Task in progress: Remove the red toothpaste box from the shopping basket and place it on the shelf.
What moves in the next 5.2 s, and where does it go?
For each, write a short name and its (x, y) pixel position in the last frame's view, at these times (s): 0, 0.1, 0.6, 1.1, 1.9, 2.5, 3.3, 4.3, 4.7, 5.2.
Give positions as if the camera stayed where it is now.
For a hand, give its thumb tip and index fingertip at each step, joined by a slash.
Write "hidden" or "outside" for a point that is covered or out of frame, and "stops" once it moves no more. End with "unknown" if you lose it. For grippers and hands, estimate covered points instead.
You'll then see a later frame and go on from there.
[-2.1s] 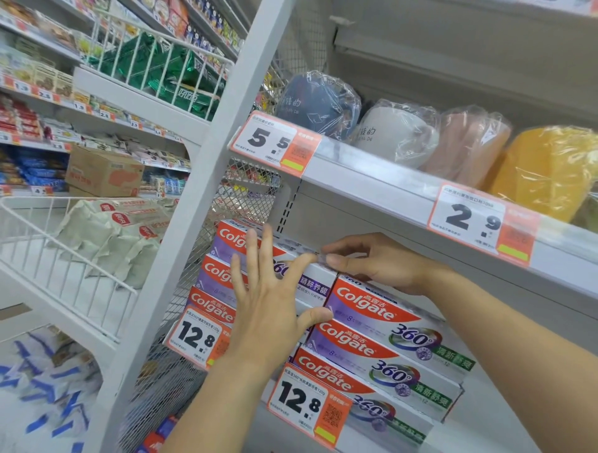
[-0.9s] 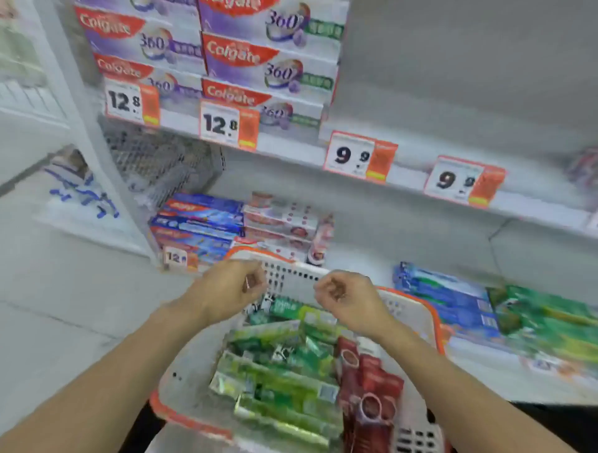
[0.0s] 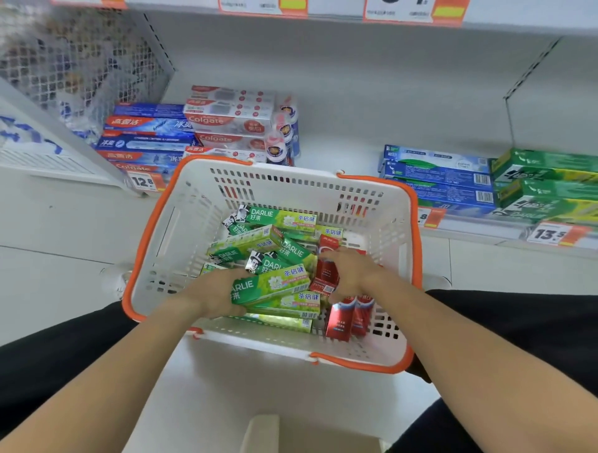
red Colgate Optic White box: (326, 266) (326, 266) (321, 248) (287, 276) (256, 200) (221, 144) outside outside outside outside
red Colgate Optic White box: (340, 316) (340, 316) (340, 316) (342, 299) (308, 213) (269, 125) outside outside outside outside
green Darlie toothpaste box: (269, 284) (269, 285) (258, 276) stops
left hand: (246, 313)/(249, 270) (247, 314)/(250, 272) (279, 250)/(267, 251) (302, 274)/(295, 275) (281, 216)/(271, 179) (251, 161)/(250, 92) outside outside outside (299, 141)/(295, 146)
right hand: (331, 303)/(320, 251) (318, 305)/(310, 249) (310, 253)/(307, 236) (341, 281)/(339, 246) (304, 175)/(303, 151) (239, 28)/(240, 27) outside outside outside (312, 153)/(315, 153)

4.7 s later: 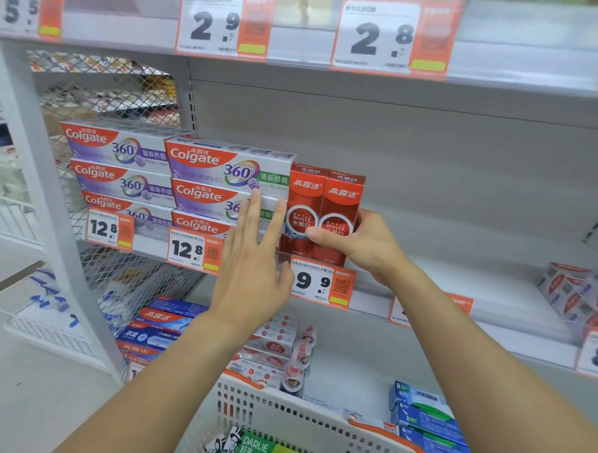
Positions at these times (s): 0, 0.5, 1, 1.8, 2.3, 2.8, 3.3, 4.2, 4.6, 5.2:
red Colgate Optic White box: outside outside outside outside outside outside (298, 360) (315, 304) (304, 298) (309, 281)
red Colgate Optic White box: outside outside outside outside outside outside (378, 415) (417, 194) (364, 217) (352, 172)
left hand: (289, 260)/(277, 197) (329, 399)/(324, 404) outside outside outside outside (352, 424)/(343, 360) (334, 294)/(335, 302) (324, 283)/(323, 290) (325, 264)/(323, 269)
right hand: (307, 236)/(320, 216) (342, 421)/(346, 424) outside outside outside (368, 430)/(360, 377) (377, 340)/(366, 295) (422, 177)/(446, 143) (363, 201)/(368, 166) (361, 213)/(353, 164)

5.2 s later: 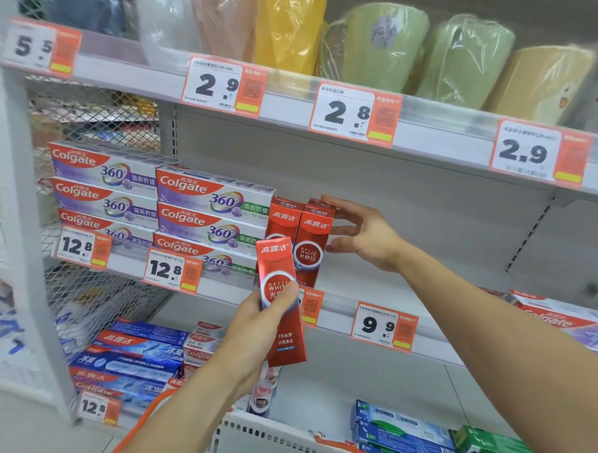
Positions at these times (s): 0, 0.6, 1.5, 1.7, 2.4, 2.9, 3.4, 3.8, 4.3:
red Colgate Optic White box: (281, 301) (336, 293) (333, 258) stops
left hand: (299, 284)/(296, 289) (359, 292)/(345, 279) (321, 246)/(333, 197) (321, 246)/(333, 196) (337, 251)/(328, 250) outside outside outside outside
right hand: (329, 241)/(323, 199) (343, 286)/(346, 222) (340, 252)/(353, 211) (340, 250)/(352, 210) (385, 241)/(390, 231) outside outside outside outside/(352, 426)

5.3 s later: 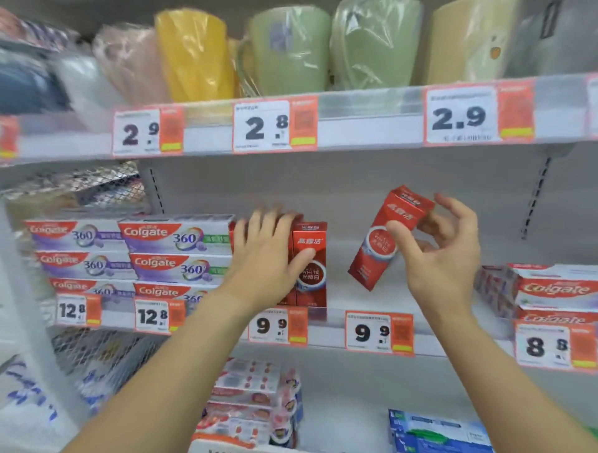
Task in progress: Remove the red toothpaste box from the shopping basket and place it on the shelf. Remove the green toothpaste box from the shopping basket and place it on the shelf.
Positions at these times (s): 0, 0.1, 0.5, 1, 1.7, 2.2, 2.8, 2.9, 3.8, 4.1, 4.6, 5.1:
red Colgate Optic White box: (389, 238) (372, 234) (328, 236) (312, 220) stops
green Darlie toothpaste box: hidden hidden hidden hidden hidden hidden outside outside outside outside outside (341, 432)
left hand: (312, 245)/(295, 213) (310, 248)/(295, 218) (311, 247)/(294, 217) (310, 247)/(295, 216) (311, 247)/(292, 204) (264, 361)/(263, 367) outside outside outside outside outside (275, 418)/(291, 417)
right hand: (391, 222)/(434, 197) (374, 222)/(409, 196) (328, 220)/(341, 201) (317, 231)/(323, 213) (305, 251)/(329, 211) (281, 331)/(284, 332) outside outside outside outside outside outside

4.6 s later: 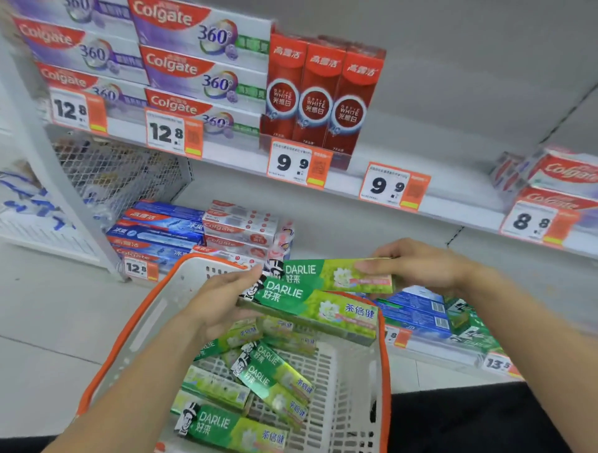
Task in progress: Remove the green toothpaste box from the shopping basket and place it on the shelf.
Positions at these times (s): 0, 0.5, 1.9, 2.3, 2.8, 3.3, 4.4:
green Darlie toothpaste box: (329, 276) (343, 255) (454, 127) (441, 134) (430, 143) (432, 143) (408, 142)
green Darlie toothpaste box: (311, 305) (337, 291) (445, 159) (437, 161) (427, 172) (429, 173) (417, 167)
left hand: (267, 266)/(262, 275) (290, 236)/(299, 243) (373, 182)/(367, 149) (375, 183)/(370, 147) (375, 183)/(371, 144) (377, 183)/(370, 146) (376, 206)/(390, 156)
right hand: (357, 267)/(364, 282) (384, 280)/(375, 278) (485, 168)/(494, 111) (476, 162)/(480, 113) (461, 177)/(465, 125) (468, 172)/(469, 121) (460, 149)/(452, 153)

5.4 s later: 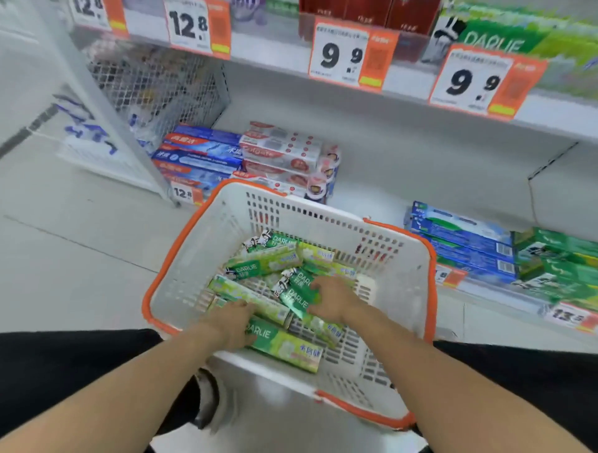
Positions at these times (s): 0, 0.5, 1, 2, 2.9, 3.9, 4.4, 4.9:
green Darlie toothpaste box: (273, 341) (273, 338) (243, 280) (291, 262) (325, 192) (437, 154) (437, 122) (435, 120)
green Darlie toothpaste box: hidden hidden (291, 351) (375, 226) (372, 166) (491, 108) outside outside
left hand: (259, 333)/(257, 306) (256, 329)/(253, 306) (224, 271)/(219, 266) (257, 202)/(259, 220) (291, 156)/(294, 158) (405, 69)/(400, 88) (401, 56)/(398, 67) (397, 68)/(395, 71)
right hand: (307, 307)/(312, 289) (293, 339)/(299, 325) (299, 362)/(304, 337) (391, 235)/(387, 238) (389, 204)/(381, 179) (514, 163)/(513, 98) outside outside

